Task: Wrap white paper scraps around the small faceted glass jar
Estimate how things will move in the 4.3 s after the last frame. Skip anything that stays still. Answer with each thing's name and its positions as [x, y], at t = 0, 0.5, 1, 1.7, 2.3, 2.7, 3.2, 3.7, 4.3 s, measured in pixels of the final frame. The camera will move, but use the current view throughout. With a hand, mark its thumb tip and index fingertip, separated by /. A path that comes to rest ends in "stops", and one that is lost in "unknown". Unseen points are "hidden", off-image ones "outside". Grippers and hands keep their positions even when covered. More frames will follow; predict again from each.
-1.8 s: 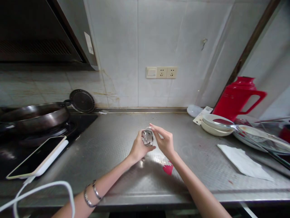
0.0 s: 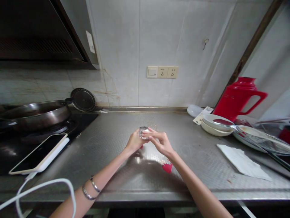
small faceted glass jar: [144, 133] [147, 138] [145, 134] [144, 134] [145, 134] [144, 133] [148, 135] stops
white paper scrap: [145, 131] [146, 130] [146, 135] [146, 129] [155, 127] [150, 128] [153, 130] [152, 130] [149, 127]
left hand: [151, 139]/[148, 135] [155, 145]/[151, 136] [153, 142]/[150, 136] [153, 140]/[147, 132] [154, 142]/[147, 130] [153, 140]/[147, 130] [155, 149]/[143, 123] [154, 144]/[146, 128] [155, 144]/[148, 130]
right hand: [149, 136]/[142, 136] [150, 133]/[144, 131] [148, 139]/[141, 139] [151, 133]/[145, 131] [158, 123]/[153, 125] [146, 139]/[145, 126] [149, 130]/[146, 132] [149, 129]/[148, 134] [151, 131]/[146, 128]

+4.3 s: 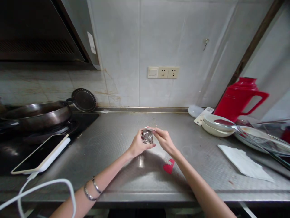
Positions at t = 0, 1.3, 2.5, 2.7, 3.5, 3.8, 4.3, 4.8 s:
white paper scrap: [150, 128] [146, 135] [146, 138] [153, 127] [152, 129] [149, 131] [161, 121] [148, 126]
left hand: [156, 145]/[148, 131] [155, 149]/[152, 136] [153, 142]/[147, 134] [156, 145]/[148, 134] unknown
right hand: [152, 131]/[147, 128] [153, 140]/[144, 135] [155, 144]/[146, 138] [158, 131]/[152, 129] [158, 134]/[152, 131] [155, 135]/[148, 132] [164, 121]/[163, 128] [149, 133]/[145, 127]

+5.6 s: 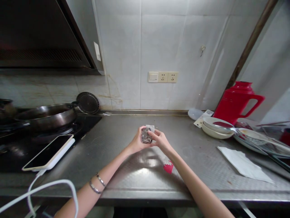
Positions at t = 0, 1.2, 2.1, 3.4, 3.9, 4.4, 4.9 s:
small faceted glass jar: [146, 136] [148, 137] [150, 141] [146, 135] [146, 136] [148, 137] [148, 138]
white paper scrap: [150, 128] [156, 125] [148, 131] [147, 135] [148, 132] [155, 127] [148, 136]
left hand: [153, 146]/[147, 128] [155, 147]/[149, 132] [157, 151]/[152, 133] [154, 140]/[150, 135] [154, 141]/[148, 134] [156, 143]/[149, 136] [156, 144]/[152, 136]
right hand: [149, 131]/[146, 130] [157, 127]/[155, 131] [153, 133]/[149, 133] [151, 135]/[147, 137] [152, 134]/[148, 134] [158, 128]/[155, 131] [151, 135]/[149, 139]

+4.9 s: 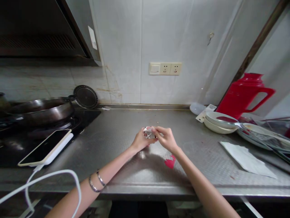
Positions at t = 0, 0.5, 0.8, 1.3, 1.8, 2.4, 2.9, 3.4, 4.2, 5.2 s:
white paper scrap: [149, 131] [147, 128] [146, 130] [154, 123] [149, 126] [152, 123] [149, 122] [151, 125] [155, 122] [150, 124]
left hand: [158, 139]/[153, 131] [156, 139]/[154, 133] [154, 138]/[151, 133] [156, 135]/[150, 131] [154, 132]/[150, 128] [156, 133]/[152, 131] [152, 129]/[153, 131] [156, 143]/[147, 120] [158, 145]/[151, 125] [158, 142]/[149, 124]
right hand: [153, 130]/[150, 134] [153, 132]/[146, 129] [152, 134]/[145, 132] [158, 124]/[154, 123] [154, 129]/[150, 128] [157, 124]/[153, 125] [147, 139]/[147, 122] [148, 133]/[147, 125] [157, 124]/[156, 128] [153, 124]/[150, 127]

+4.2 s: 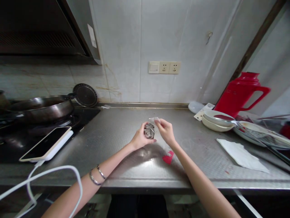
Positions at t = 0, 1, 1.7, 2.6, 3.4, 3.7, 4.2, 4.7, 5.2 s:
white paper scrap: [154, 119] [149, 122] [151, 120] [149, 122] [146, 124] [145, 128] [149, 123] [143, 127] [149, 122]
left hand: [156, 141]/[149, 123] [156, 138]/[147, 121] [156, 140]/[148, 121] [157, 139]/[149, 122] [154, 135]/[148, 124] [155, 138]/[150, 125] [154, 136]/[147, 125] stops
right hand: [156, 121]/[154, 125] [151, 121]/[148, 125] [154, 120]/[150, 122] [152, 122]/[148, 125] [150, 125]/[145, 125] [148, 131]/[143, 132] [153, 125]/[148, 125] [148, 133]/[142, 131] [154, 124]/[149, 123]

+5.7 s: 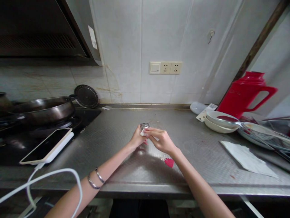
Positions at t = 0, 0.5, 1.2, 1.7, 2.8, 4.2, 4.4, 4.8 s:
white paper scrap: [143, 132] [147, 126] [154, 124] [153, 124] [155, 121] [145, 127] [147, 129] [145, 126]
left hand: [152, 134]/[147, 128] [156, 134]/[151, 128] [157, 137]/[150, 123] [156, 137]/[141, 120] [156, 139]/[148, 123] [153, 135]/[145, 124] [153, 135]/[144, 124] [156, 139]/[149, 126]
right hand: [148, 136]/[142, 134] [152, 129]/[147, 127] [156, 122]/[152, 126] [149, 131]/[148, 124] [157, 122]/[159, 131] [149, 130]/[144, 128] [150, 128]/[146, 128] [150, 129]/[143, 126]

